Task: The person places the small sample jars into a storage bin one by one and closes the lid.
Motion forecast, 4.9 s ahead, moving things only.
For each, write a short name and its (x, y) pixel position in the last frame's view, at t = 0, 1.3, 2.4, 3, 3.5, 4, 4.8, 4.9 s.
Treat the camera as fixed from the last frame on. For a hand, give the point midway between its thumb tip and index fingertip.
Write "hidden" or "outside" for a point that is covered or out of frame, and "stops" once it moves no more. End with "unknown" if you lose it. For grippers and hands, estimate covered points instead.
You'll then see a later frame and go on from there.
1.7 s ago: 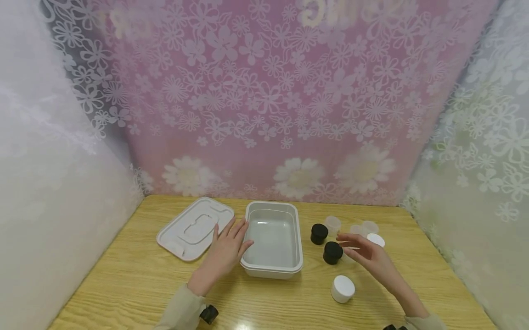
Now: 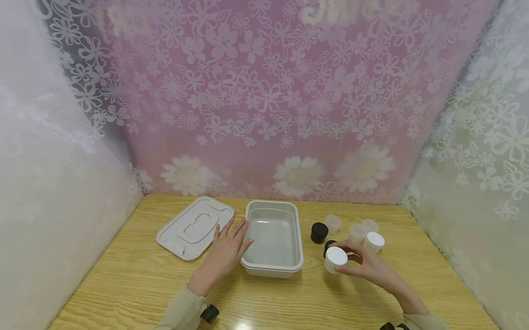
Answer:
small white jar: (336, 259) (276, 235) (256, 256) stops
right hand: (338, 255) (277, 233) (256, 251) (263, 240) (284, 222) (317, 223) (335, 242) (334, 244)

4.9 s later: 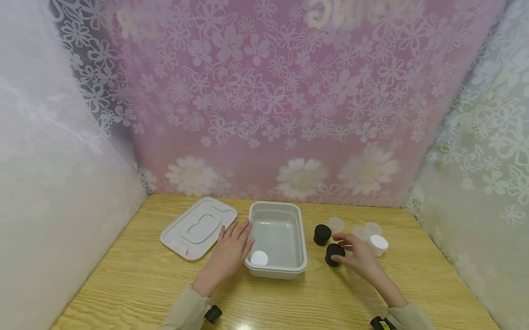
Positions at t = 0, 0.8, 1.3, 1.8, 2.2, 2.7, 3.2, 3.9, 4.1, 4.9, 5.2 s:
small black jar: (335, 255) (328, 262) (326, 245) (314, 232) (294, 227) (272, 234) (267, 241) (260, 244) stops
right hand: (337, 246) (331, 258) (331, 240) (319, 228) (299, 223) (276, 232) (272, 240) (271, 239) (276, 227) (314, 220) (343, 226)

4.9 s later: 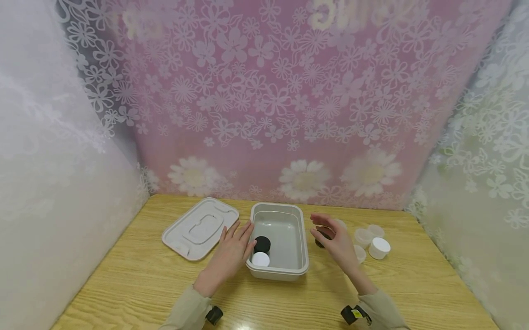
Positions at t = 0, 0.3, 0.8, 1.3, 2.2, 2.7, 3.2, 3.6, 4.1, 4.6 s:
small translucent jar: (360, 254) (360, 254) (360, 254) (355, 255) (338, 236) (320, 227) (295, 220) (280, 223) (271, 228) (267, 230)
right hand: (317, 222) (345, 228) (361, 244) (360, 251) (344, 233) (325, 224) (301, 219) (285, 221) (277, 227) (273, 229)

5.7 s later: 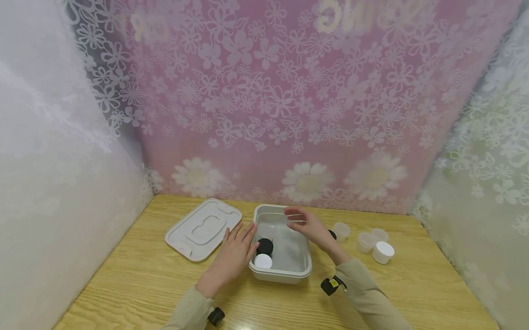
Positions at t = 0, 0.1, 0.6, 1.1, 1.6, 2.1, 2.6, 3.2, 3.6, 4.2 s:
small black jar: (332, 236) (332, 236) (332, 236) (332, 236) (325, 241) (324, 238) (323, 224) (303, 212) (289, 213) (279, 221)
right hand: (291, 217) (296, 215) (321, 215) (338, 227) (330, 236) (329, 236) (329, 222) (309, 209) (294, 211) (285, 220)

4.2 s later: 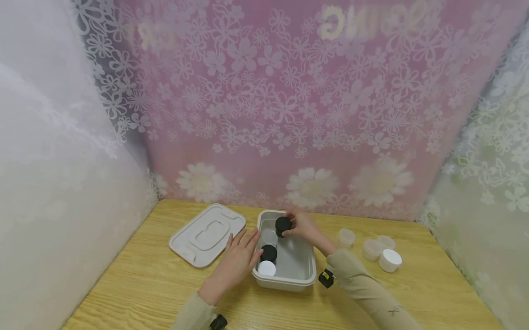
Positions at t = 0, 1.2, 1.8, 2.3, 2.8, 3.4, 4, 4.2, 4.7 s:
small black jar: (283, 226) (280, 232) (277, 231) (269, 228) stops
right hand: (289, 226) (293, 227) (288, 231) (285, 234) (289, 230) (317, 219) (372, 231) (389, 236) (400, 251)

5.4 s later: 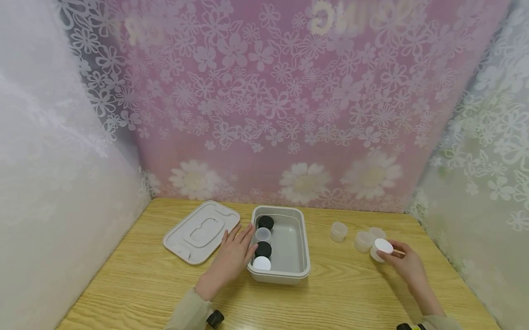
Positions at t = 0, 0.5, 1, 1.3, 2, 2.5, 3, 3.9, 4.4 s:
small white jar: (381, 249) (366, 242) (341, 231) (323, 228) (293, 237) (283, 256) (283, 262) stops
right hand: (387, 244) (373, 238) (347, 229) (329, 225) (298, 237) (289, 255) (291, 262) (291, 244) (313, 222)

